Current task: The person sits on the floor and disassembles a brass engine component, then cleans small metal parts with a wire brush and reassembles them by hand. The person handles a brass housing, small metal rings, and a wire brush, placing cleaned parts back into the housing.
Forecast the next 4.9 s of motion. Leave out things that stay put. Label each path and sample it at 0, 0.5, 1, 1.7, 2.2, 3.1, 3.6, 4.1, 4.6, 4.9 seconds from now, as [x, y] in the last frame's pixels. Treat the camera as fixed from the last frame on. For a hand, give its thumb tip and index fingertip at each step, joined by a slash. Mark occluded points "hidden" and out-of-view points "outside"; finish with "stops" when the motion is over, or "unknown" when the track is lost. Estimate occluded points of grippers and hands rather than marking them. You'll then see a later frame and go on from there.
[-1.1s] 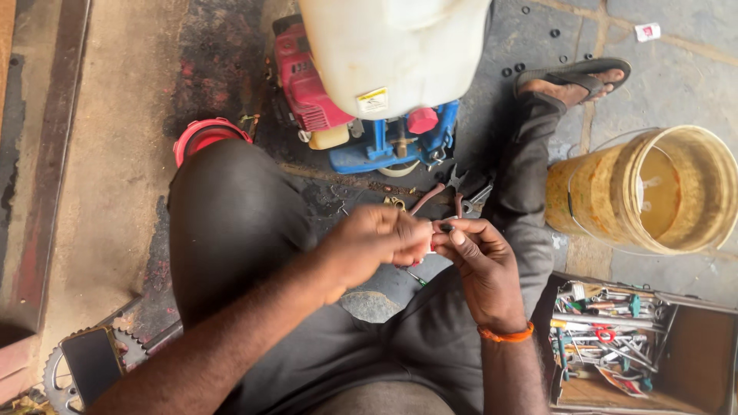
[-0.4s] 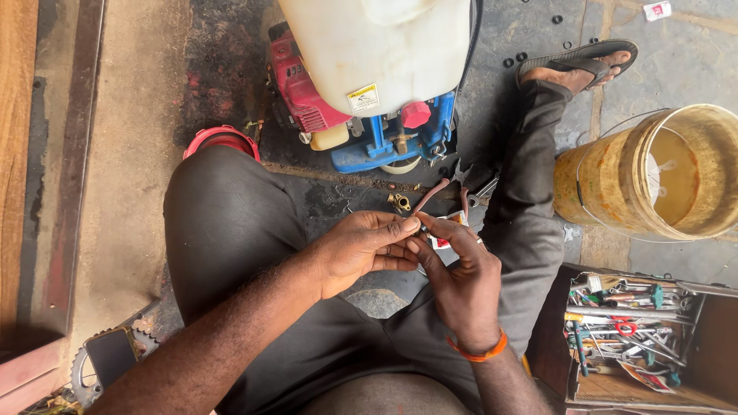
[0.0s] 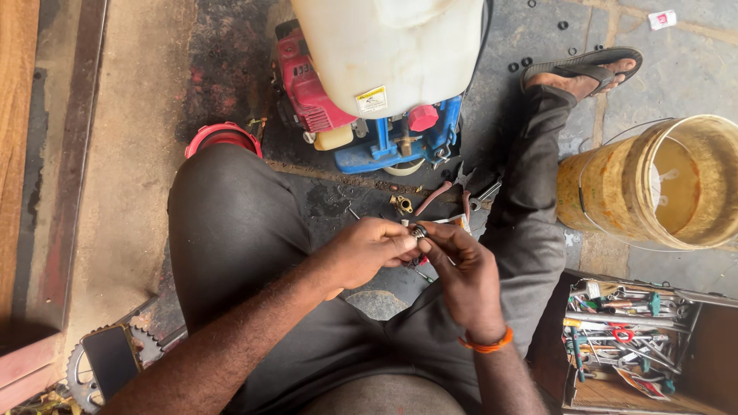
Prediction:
small metal bushing with black seal: [420, 232] [437, 252] [438, 255] [434, 225] hidden hidden [404, 223] stops
silver oval flange ring: hidden hidden hidden hidden hidden [276, 205] [276, 205] [276, 205] [276, 205] [256, 201]
left hand: [414, 235]/[421, 246] [436, 261]/[435, 240] [436, 262]/[438, 234] [411, 211]/[428, 227] [395, 203]/[410, 208] [235, 245]/[132, 214] [321, 191]/[251, 115] [227, 164]/[184, 131] [230, 206]/[214, 195] [253, 171]/[249, 183]
right hand: [422, 244]/[421, 224] [445, 264]/[442, 249] [445, 265]/[448, 252] [423, 238]/[433, 209] [399, 221]/[398, 191] [346, 187]/[347, 192] [390, 193]/[400, 188] [343, 230]/[342, 219] [349, 200]/[346, 199] [401, 194]/[395, 182]

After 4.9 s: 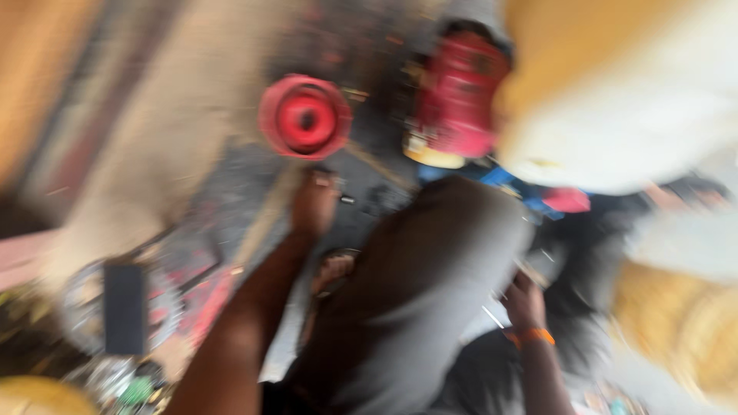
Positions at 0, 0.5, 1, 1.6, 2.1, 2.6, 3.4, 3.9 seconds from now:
brass housing: [459, 240] [459, 240] [463, 239] [474, 318] [485, 325] [491, 333] [486, 342] [479, 383]
silver oval flange ring: [320, 179] [291, 162] [249, 136] [482, 317] [480, 314] [490, 323] [494, 316] [488, 352]
left hand: [345, 159]/[332, 167] [354, 178]/[346, 174] [290, 140]/[287, 129] [534, 350]/[529, 341] [534, 358]/[527, 347] [549, 390]/[555, 363] [515, 414]/[538, 355] outside/[543, 388]
right hand: [491, 257]/[485, 239] [460, 234]/[489, 214] [464, 231]/[480, 218] [489, 358]/[505, 330] [494, 371]/[512, 335] [505, 378]/[514, 338] [555, 410]/[535, 357] outside/[566, 402]

